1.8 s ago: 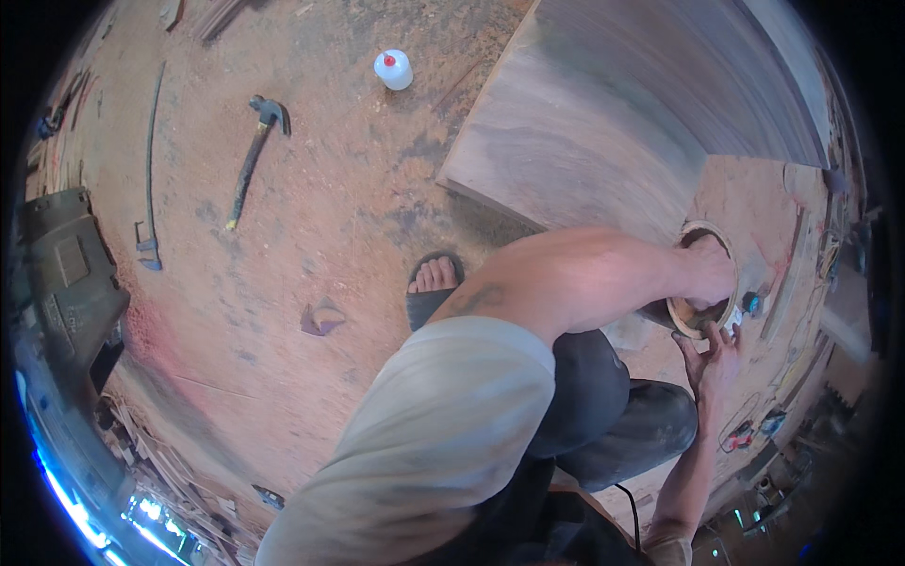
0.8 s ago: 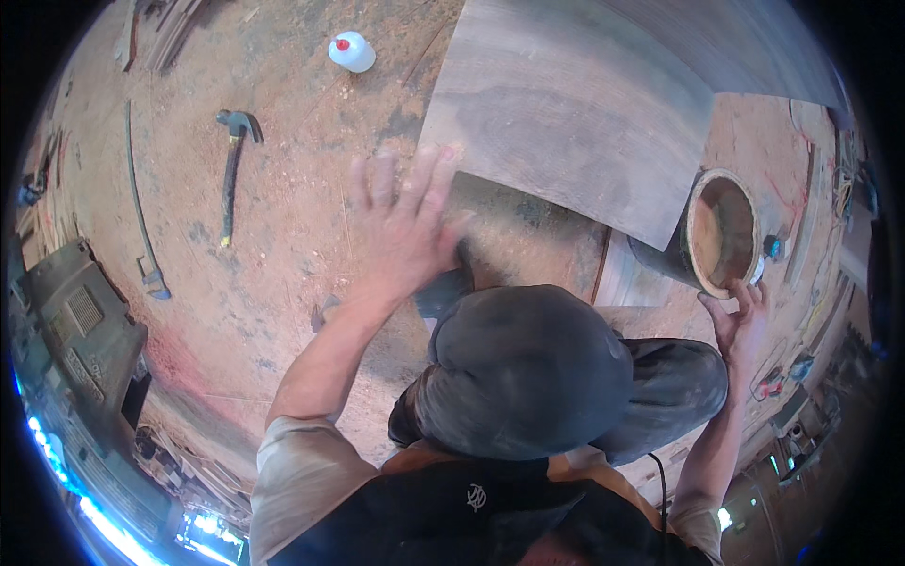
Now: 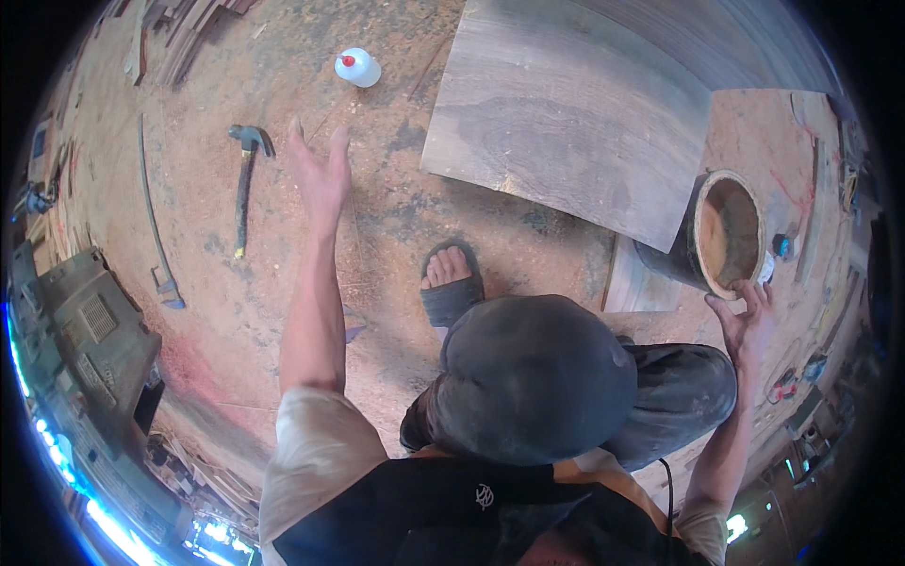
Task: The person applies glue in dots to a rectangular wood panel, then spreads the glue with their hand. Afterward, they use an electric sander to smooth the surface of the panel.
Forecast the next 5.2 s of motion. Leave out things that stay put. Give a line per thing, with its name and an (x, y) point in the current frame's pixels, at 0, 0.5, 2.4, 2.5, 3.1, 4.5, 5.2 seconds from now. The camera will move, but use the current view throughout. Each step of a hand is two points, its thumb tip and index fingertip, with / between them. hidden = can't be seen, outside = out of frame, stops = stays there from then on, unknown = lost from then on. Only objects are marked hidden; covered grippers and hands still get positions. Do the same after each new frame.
white glue bottle with red nozzle: (358, 68) (352, 64) (350, 188) (346, 188) (330, 171) (360, 123) (360, 123)
black bucket of sawdust: (714, 236) (717, 236) (716, 236) (715, 235) (716, 235) (721, 266) (724, 261)
left hand: (352, 127)/(301, 114) (385, 63)/(345, 52) (333, 203)/(359, 146) (331, 201)/(354, 144) (319, 189)/(336, 131) (699, 282)/(699, 277) (609, 164)/(597, 146)
right hand: (712, 301)/(734, 288) (715, 300)/(737, 288) (715, 301)/(737, 286) (715, 300)/(738, 286) (714, 300)/(737, 287) (710, 333)/(740, 317) (721, 320)/(745, 312)

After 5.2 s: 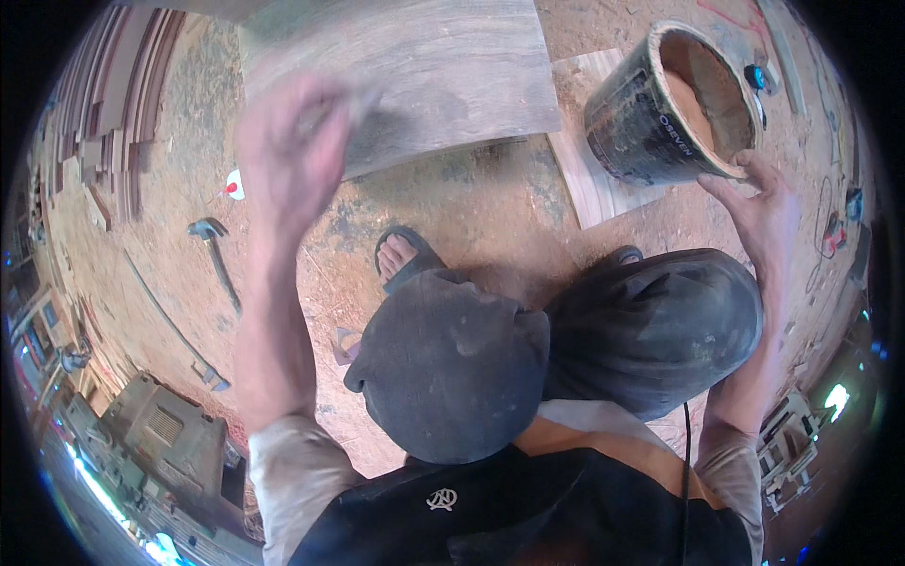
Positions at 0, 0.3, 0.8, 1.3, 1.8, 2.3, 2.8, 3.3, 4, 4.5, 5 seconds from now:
white glue bottle with red nozzle: (236, 185) (236, 185) (236, 185) (236, 185) (213, 194) (322, 212) (336, 199) (287, 223) (253, 252) stops
black bucket of sawdust: (674, 109) (676, 113) (657, 115) (662, 121) (656, 115) (650, 117) (653, 120) (656, 121) (658, 119) (660, 126) (694, 158)
left hand: (396, 87)/(381, 80) (423, 158)/(430, 145) (440, 188)/(446, 123) (283, 204)/(237, 209) (245, 172)/(215, 184) (331, 225)/(312, 170) (331, 219)/(326, 158) (316, 230)/(273, 200) (300, 264)/(286, 264) (666, 188)/(668, 187) (623, 165)/(622, 130)
right hand: (705, 180)/(734, 158) (707, 185)/(734, 165) (694, 190)/(722, 159) (697, 195)/(726, 167) (695, 193)/(720, 162) (690, 194)/(713, 160) (691, 197)/(712, 165) (694, 201)/(716, 171) (691, 201)/(716, 170) (699, 220)/(716, 184) (705, 230)/(728, 199)

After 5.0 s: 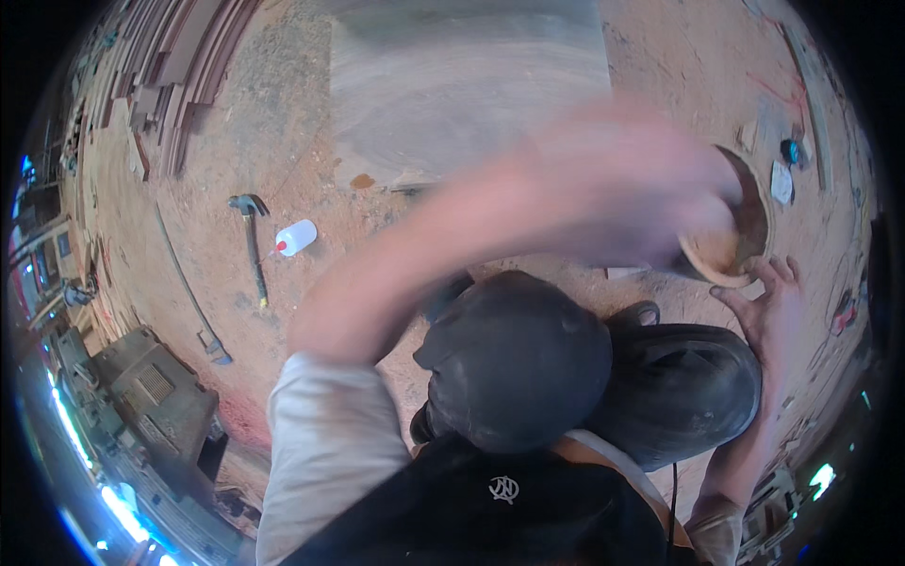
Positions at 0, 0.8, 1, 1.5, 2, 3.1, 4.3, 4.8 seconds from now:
white glue bottle with red nozzle: (294, 238) (294, 238) (294, 238) (294, 238) (294, 238) (291, 230) (322, 238) (352, 233)
black bucket of sawdust: (721, 226) (687, 196) (693, 198) (680, 210) (677, 185) (683, 189) stops
left hand: (660, 225)/(663, 193) (570, 232)/(585, 221) (666, 211)/(673, 208) (664, 215)/(670, 209) (458, 216)/(451, 163) (317, 222)/(290, 219) (331, 248)/(312, 212) (356, 245)/(343, 206)
right hand: (721, 295)/(746, 267) (717, 279)/(741, 244) (714, 279)/(738, 243) (702, 285)/(727, 248) (706, 267)/(732, 234) stops

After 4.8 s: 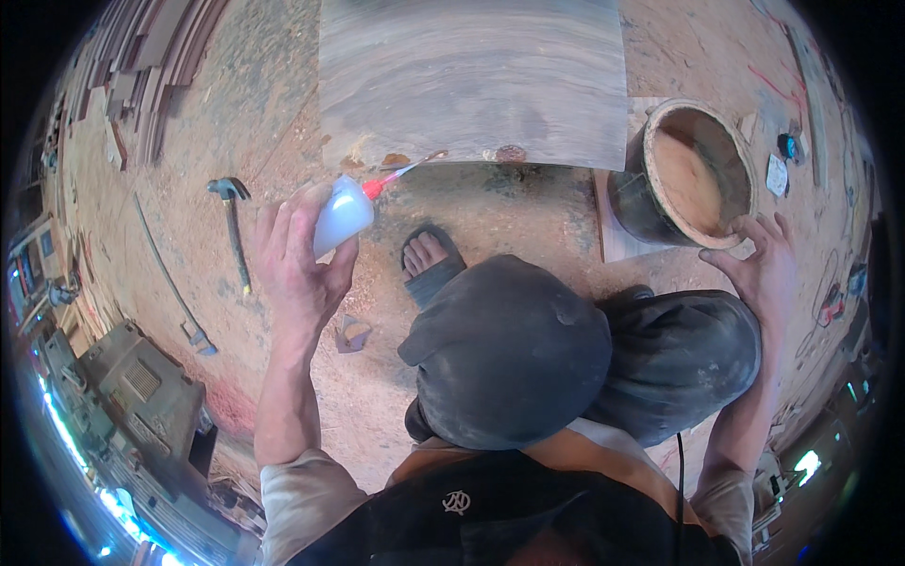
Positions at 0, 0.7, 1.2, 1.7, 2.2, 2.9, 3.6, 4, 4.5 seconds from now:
white glue bottle with red nozzle: (341, 215) (312, 218) (336, 215) (336, 215) (336, 215) (336, 215) (314, 215) (316, 199) (468, 179)
black bucket of sawdust: (686, 177) (686, 175) (688, 186) (702, 205) (696, 178) (693, 181) stops
left hand: (346, 228)/(332, 186) (323, 221)/(292, 211) (664, 203)/(674, 196) (716, 200)/(720, 192) (535, 198)/(573, 147) (570, 229)/(613, 151) (331, 217)/(300, 208) (357, 207)/(308, 170) (445, 195)/(479, 138)

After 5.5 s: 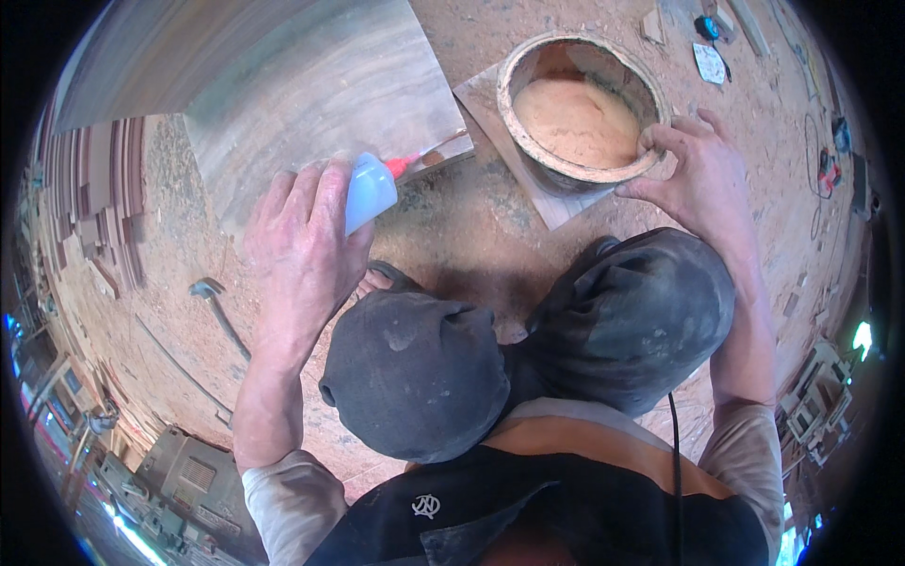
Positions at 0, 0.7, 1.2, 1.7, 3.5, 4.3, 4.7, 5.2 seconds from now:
white glue bottle with red nozzle: (366, 191) (210, 299) (253, 296) stops
black bucket of sawdust: (583, 112) (586, 109) (572, 120) (569, 130) (557, 118) (564, 119) (568, 120) (573, 125)
left hand: (351, 215)/(348, 157) (236, 288)/(209, 289) (331, 294)/(328, 285) (574, 163)/(576, 164) (481, 138)/(486, 112) (432, 119)/(431, 68) (450, 156)/(430, 69) (302, 332)/(299, 339)
right hand: (631, 192)/(652, 144) (634, 194)/(657, 150) (632, 203)/(646, 158) (635, 210)/(640, 166) (619, 200)/(630, 156) (626, 202)/(637, 164) (630, 205)/(638, 162) (630, 201)/(641, 155)

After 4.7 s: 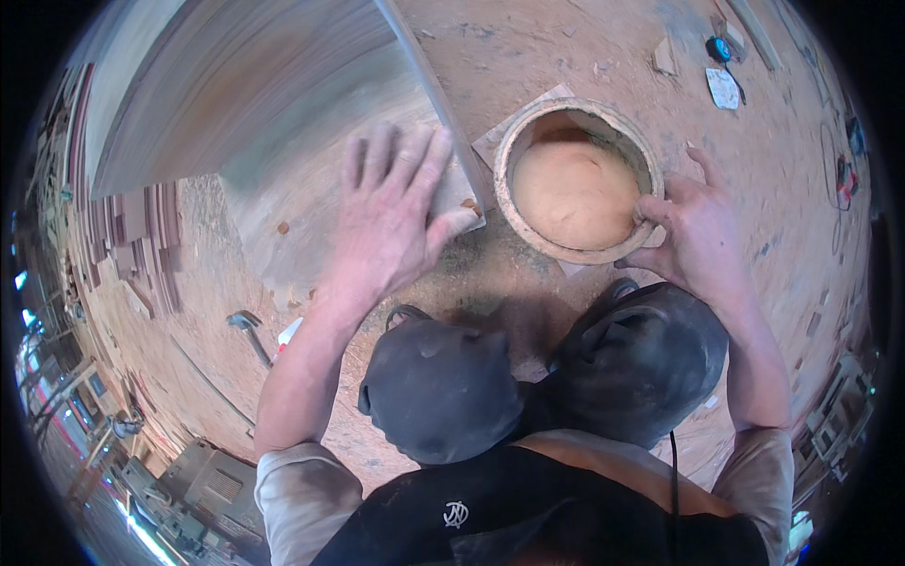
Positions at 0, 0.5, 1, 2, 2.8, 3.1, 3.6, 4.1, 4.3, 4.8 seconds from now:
white glue bottle with red nozzle: (288, 334) (288, 334) (274, 329) (364, 167) (372, 167) (362, 160) (349, 122) (305, 131) (203, 205) (280, 314)
left hand: (468, 225)/(446, 140) (336, 364)/(332, 370) (281, 317)/(263, 322) (337, 176)/(355, 125) (337, 185)/(363, 127) (336, 178)/(352, 121) (327, 145)/(337, 91) (305, 156)/(292, 109) (243, 225)/(202, 207) (294, 312)/(278, 312)

